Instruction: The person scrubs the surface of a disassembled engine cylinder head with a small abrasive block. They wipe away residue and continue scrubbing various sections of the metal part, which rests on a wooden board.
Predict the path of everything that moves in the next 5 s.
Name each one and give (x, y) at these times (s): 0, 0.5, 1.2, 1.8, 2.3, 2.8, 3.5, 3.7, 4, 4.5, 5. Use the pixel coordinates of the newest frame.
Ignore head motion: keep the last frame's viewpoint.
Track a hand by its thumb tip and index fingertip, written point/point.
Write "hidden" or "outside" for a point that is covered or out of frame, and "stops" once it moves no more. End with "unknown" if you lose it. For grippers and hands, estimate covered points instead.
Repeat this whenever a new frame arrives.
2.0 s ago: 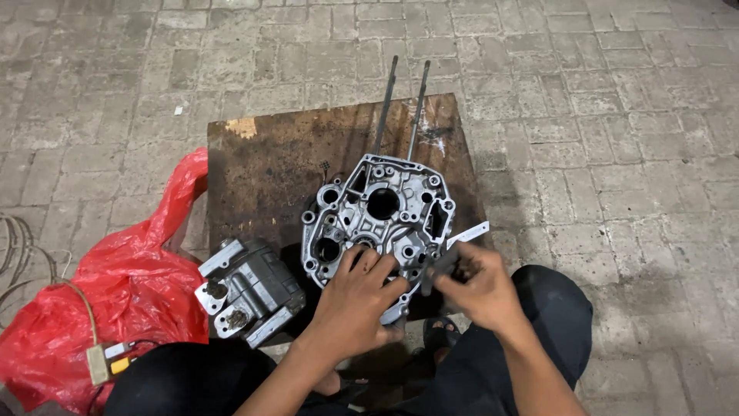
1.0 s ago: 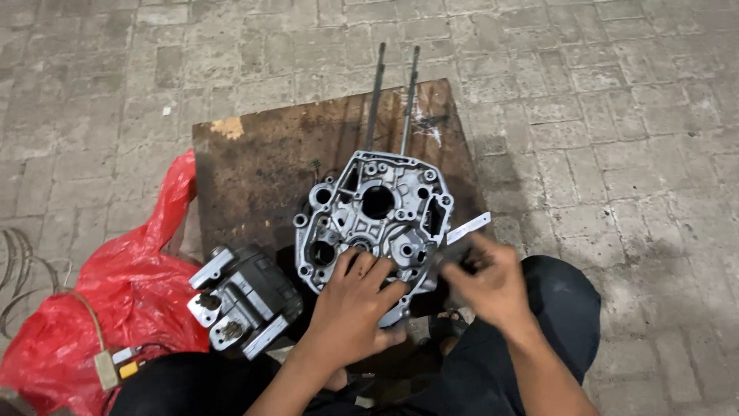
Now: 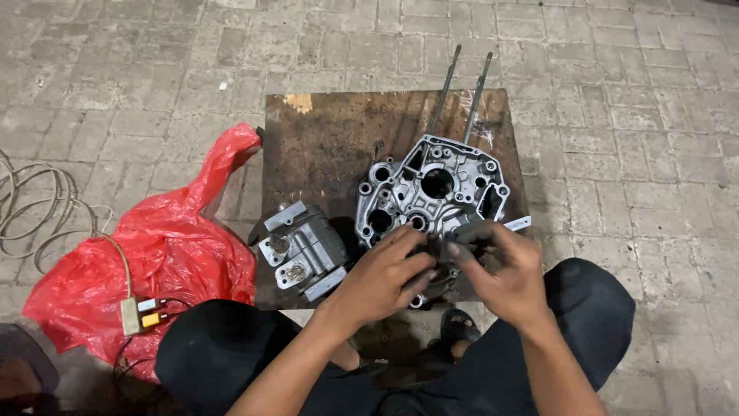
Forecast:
silver engine casing with long studs: (432, 213) (417, 207) (412, 207) (412, 206) (412, 209) (412, 207) (409, 211) (409, 211) (407, 213) (401, 209) (430, 211)
small dark gray abrasive block: (462, 237) (483, 226) (482, 234) (477, 238) (484, 222) (487, 225) (491, 212) (488, 213) (497, 214) (481, 214) (506, 214)
left hand: (434, 271)/(427, 268) (435, 289)/(426, 263) (466, 279)/(461, 209) (457, 275)/(461, 211) (463, 274)/(461, 212) (465, 273)/(461, 211) (466, 272)/(459, 213) (466, 272)/(459, 214) (453, 287)/(459, 214) (452, 269)/(450, 223) (448, 278)/(461, 222)
right hand: (450, 246)/(456, 240) (483, 231)/(485, 231) (473, 240)/(473, 239) (470, 250)/(471, 247) (478, 227)/(477, 224) (479, 234)/(479, 228) (485, 212)/(481, 219) (484, 213)/(481, 221) (496, 213)/(491, 218) (482, 201)/(475, 202) (514, 211)/(503, 209)

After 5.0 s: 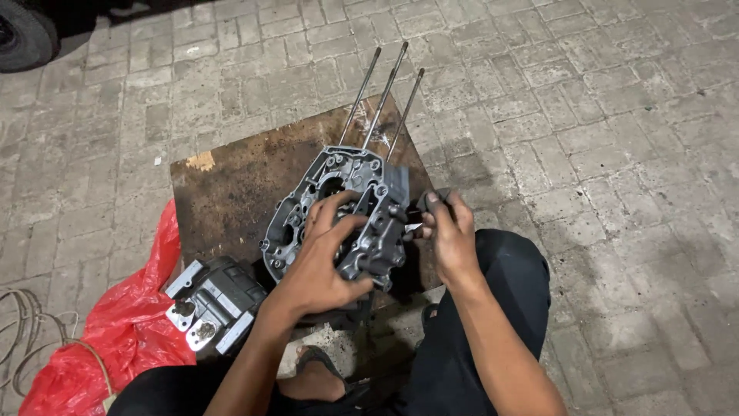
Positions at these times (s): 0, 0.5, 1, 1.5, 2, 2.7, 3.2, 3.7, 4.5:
silver engine casing with long studs: (339, 224) (323, 222) (320, 219) (319, 220) (317, 221) (320, 221) (314, 220) stops
small dark gray abrasive block: (428, 203) (394, 213) (373, 245) (369, 224) (372, 222) (397, 212) (373, 203) (372, 214) (378, 238)
left hand: (373, 283)/(374, 226) (332, 270)/(332, 218) (331, 269)/(336, 218) (336, 271)/(338, 219) (334, 271)/(336, 219) (309, 261)/(315, 214) (303, 262)/(308, 213) (305, 254)/(309, 207) (303, 254)/(310, 209)
right hand: (431, 198)/(428, 199) (388, 210)/(393, 214) (368, 242)/(383, 243) (358, 218)/(369, 226) (365, 215)/(374, 226) (390, 206)/(398, 220) (358, 198)/(370, 196) (359, 208)/(373, 210) (375, 244)/(378, 238)

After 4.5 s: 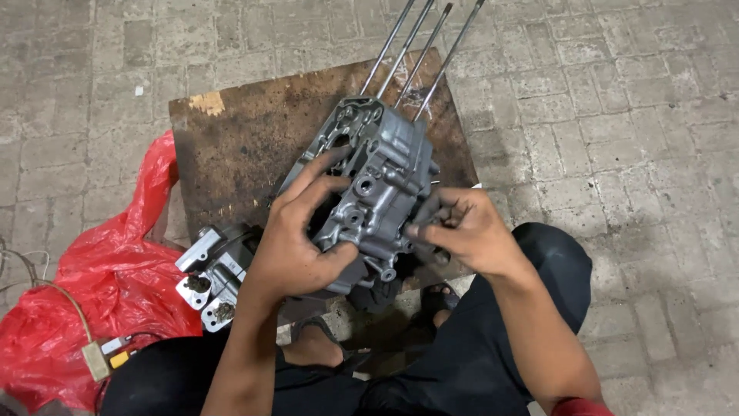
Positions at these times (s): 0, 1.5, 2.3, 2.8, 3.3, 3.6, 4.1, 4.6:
silver engine casing with long studs: (365, 194) (361, 201) (380, 198) (369, 200) stops
small dark gray abrasive block: (420, 225) (438, 201) (467, 180) (450, 190) (492, 161) (419, 204) (404, 214) (403, 214)
left hand: (350, 239)/(363, 187) (351, 249)/(359, 196) (424, 261)/(423, 211) (403, 263)/(412, 223) (417, 252)/(414, 220) (413, 235)/(397, 189) (394, 223)/(389, 205) (400, 229)/(398, 208)
right hand: (417, 232)/(418, 225) (438, 188)/(438, 195) (455, 184)/(453, 169) (435, 203)/(440, 176) (483, 163)/(485, 165) (413, 211)/(420, 204) (407, 229)/(406, 214) (402, 228)/(408, 215)

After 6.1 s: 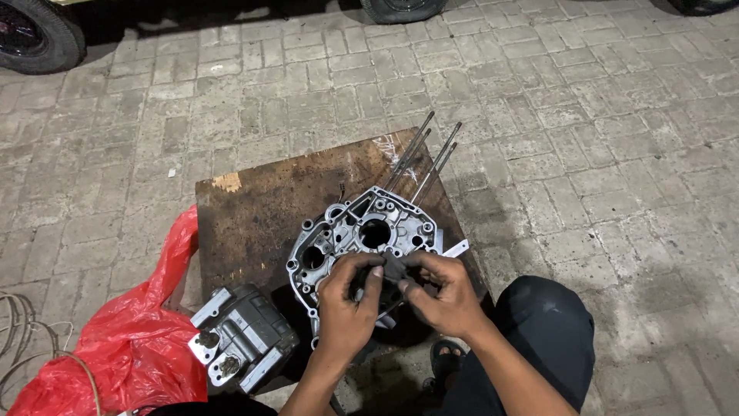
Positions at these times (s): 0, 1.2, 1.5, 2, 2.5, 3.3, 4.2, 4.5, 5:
silver engine casing with long studs: (365, 259) (363, 256) (358, 254) (356, 257) (359, 258) (364, 245) (365, 231) (371, 235) (365, 238)
small dark gray abrasive block: (393, 269) (441, 240) (438, 237) (419, 258) (425, 240) (428, 236) (422, 242) (426, 236) (430, 231)
left hand: (378, 275)/(381, 262) (392, 279)/(391, 258) (399, 283)/(392, 259) (411, 292)/(396, 261) (414, 302)/(401, 262) (425, 287)/(407, 243) (413, 255)/(401, 213) (416, 258)/(412, 217) (418, 260)/(409, 214)
right hand: (407, 288)/(396, 274) (445, 247)/(449, 231) (448, 244)/(444, 231) (425, 260)/(432, 267) (430, 241)/(431, 242) (435, 240)/(442, 248) (427, 250)/(438, 263) (431, 243)/(441, 260) (435, 239)/(443, 250)

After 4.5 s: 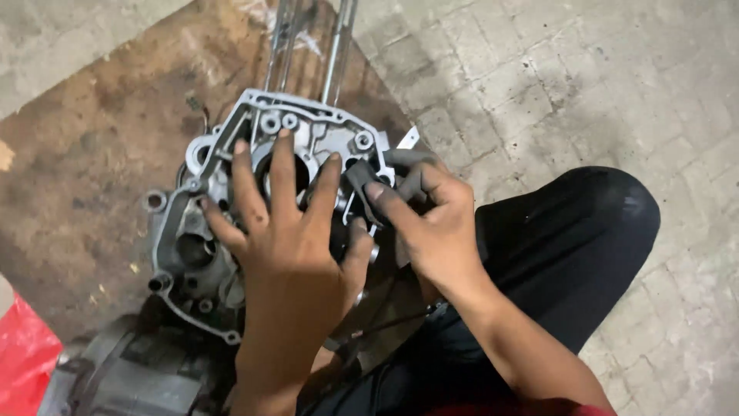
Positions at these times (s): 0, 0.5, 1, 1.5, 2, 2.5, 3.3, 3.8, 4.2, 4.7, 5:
silver engine casing with long studs: (275, 214) (266, 220) (248, 249) (269, 241) (264, 219) (267, 214) (268, 216) (261, 235) (264, 261) (270, 275) (260, 277)
small dark gray abrasive block: (366, 185) (371, 173) (363, 205) (366, 183) (365, 182) (371, 180) (367, 160) (348, 184) (359, 199) (363, 203) (357, 201)
left hand: (360, 228)/(336, 162) (364, 228)/(328, 160) (355, 278)/(304, 195) (366, 283)/(320, 203) (371, 240)/(318, 192) (380, 237)/(327, 186) (374, 240)/(323, 187) (366, 263)/(314, 201) (367, 308)/(310, 215) (359, 337)/(309, 238) (353, 340)/(301, 238)
right hand: (376, 194)/(398, 217) (382, 186)/(397, 200) (369, 209)/(386, 219) (373, 190)/(388, 211) (373, 188)/(405, 211) (378, 191)/(412, 220) (374, 166)/(410, 200) (358, 188)/(404, 205) (369, 206)/(409, 233) (367, 204)/(412, 240) (367, 206)/(403, 245)

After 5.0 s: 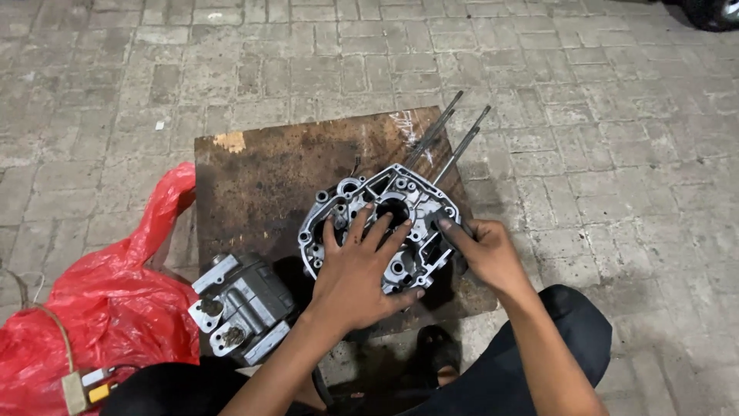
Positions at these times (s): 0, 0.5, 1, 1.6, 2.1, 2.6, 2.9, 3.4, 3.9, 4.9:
small dark gray abrasive block: (441, 222) (449, 235) (452, 228) (447, 233) (449, 226) (449, 221) (451, 218) (450, 222) (453, 222) (458, 225)
right hand: (446, 227)/(461, 259) (447, 240)/(466, 269) (452, 231)/(466, 260) (446, 236)/(464, 264) (447, 228)/(454, 246) (450, 213)/(453, 233) (448, 214)/(448, 235) (451, 226)/(442, 230) (454, 227)/(446, 225) (459, 228)/(449, 235)

